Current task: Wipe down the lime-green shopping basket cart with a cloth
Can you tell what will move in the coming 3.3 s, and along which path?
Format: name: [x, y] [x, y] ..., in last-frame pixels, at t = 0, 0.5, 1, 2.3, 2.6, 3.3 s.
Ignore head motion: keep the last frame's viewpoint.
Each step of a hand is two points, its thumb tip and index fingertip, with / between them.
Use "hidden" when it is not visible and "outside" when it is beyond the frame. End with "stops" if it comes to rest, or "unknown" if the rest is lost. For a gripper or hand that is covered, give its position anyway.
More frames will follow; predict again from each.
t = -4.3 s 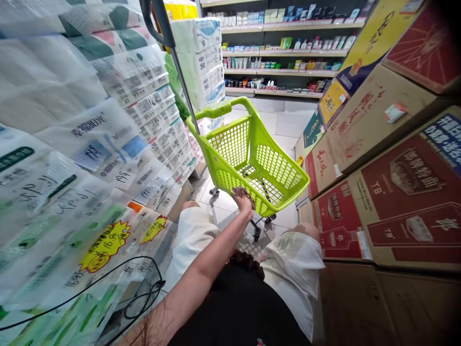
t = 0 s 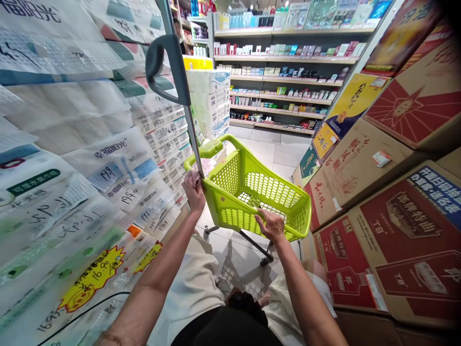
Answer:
lime-green shopping basket cart: [252, 194] [254, 196] [256, 195] [259, 198] [265, 198] [269, 197]
pale pink cloth: [192, 179] [191, 171] [195, 161] [201, 190] [206, 194] [215, 179]
left hand: [194, 174]/[191, 170] [193, 173]/[193, 168] [196, 145]/[198, 155] [210, 195]/[207, 191] [219, 196]/[217, 193] [214, 182]/[216, 180]
right hand: [256, 215]/[256, 211] [258, 216]/[258, 212] [264, 215]/[265, 213] [277, 214]/[279, 220] [288, 211]/[290, 219] [265, 204]/[264, 212]

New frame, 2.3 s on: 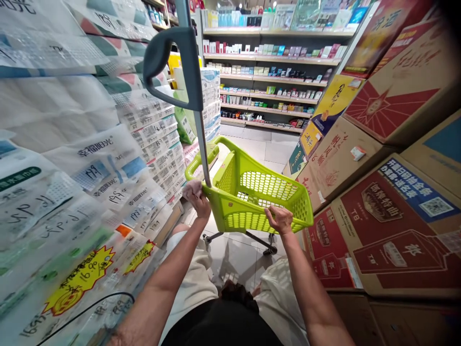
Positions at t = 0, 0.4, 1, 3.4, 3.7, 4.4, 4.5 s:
lime-green shopping basket cart: [249, 195] [255, 195] [257, 193] [250, 179] [249, 181] [255, 185] [256, 185]
pale pink cloth: [192, 189] [197, 192] [205, 177] [217, 185] [204, 169] [217, 168] [218, 169]
left hand: [201, 193]/[198, 190] [209, 194]/[208, 192] [204, 180]/[206, 178] [215, 184]/[224, 187] [206, 173]/[215, 176] [224, 170]/[220, 174] [225, 171]/[220, 176]
right hand: [266, 209]/[269, 215] [276, 205]/[279, 214] [254, 200]/[253, 207] [259, 211]/[251, 202] [263, 216]/[256, 207] [271, 221]/[265, 218] [273, 222]/[267, 219]

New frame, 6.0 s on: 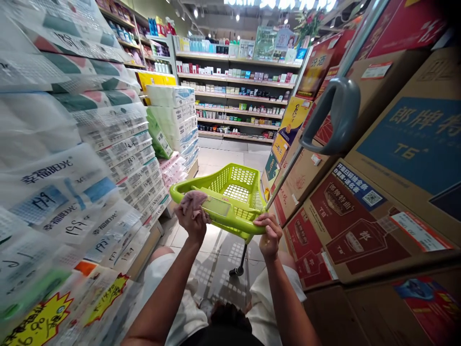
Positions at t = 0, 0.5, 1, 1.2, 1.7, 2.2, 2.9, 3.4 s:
pale pink cloth: [193, 201] [183, 206] [174, 211] [190, 209] [204, 197] [207, 198] [195, 196] [190, 216]
right hand: [269, 227]/[255, 228] [271, 224]/[258, 226] [275, 228]/[262, 229] [276, 220]/[266, 226] [239, 207]/[240, 201] [248, 205]/[246, 200] stops

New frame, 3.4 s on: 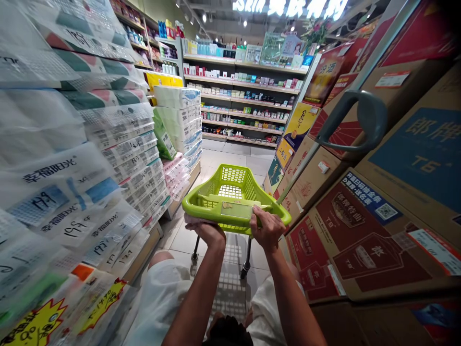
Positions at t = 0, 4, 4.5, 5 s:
lime-green shopping basket cart: [234, 199] [239, 202] stops
pale pink cloth: [193, 221] [249, 215] [265, 184] [247, 219]
left hand: [191, 211]/[192, 199] [254, 215]/[260, 217] [271, 187]/[272, 184] [248, 219]/[253, 221]
right hand: [254, 215]/[250, 210] [284, 234]/[276, 240] [290, 236]/[282, 241] [292, 233]/[283, 238]

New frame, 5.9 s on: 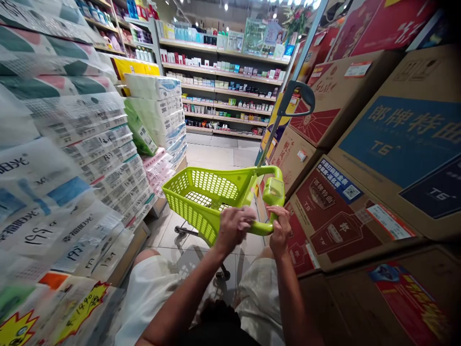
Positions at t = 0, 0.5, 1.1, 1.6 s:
pale pink cloth: [245, 216] [205, 206] [223, 210] [210, 211]
left hand: [240, 220]/[242, 217] [214, 210]/[217, 207] [217, 212]/[219, 208] [208, 215]/[211, 210]
right hand: [277, 222]/[269, 215] [268, 221]/[261, 215] [275, 214]/[268, 211] [240, 216]/[237, 209]

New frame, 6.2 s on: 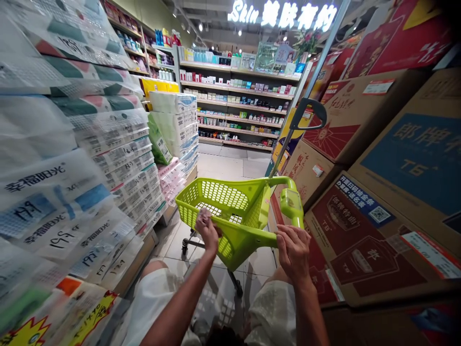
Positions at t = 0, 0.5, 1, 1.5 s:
pale pink cloth: hidden hidden [239, 239] [253, 252]
right hand: [279, 237]/[273, 234] [282, 237]/[273, 234] [294, 240]/[276, 234] [308, 247]/[283, 230]

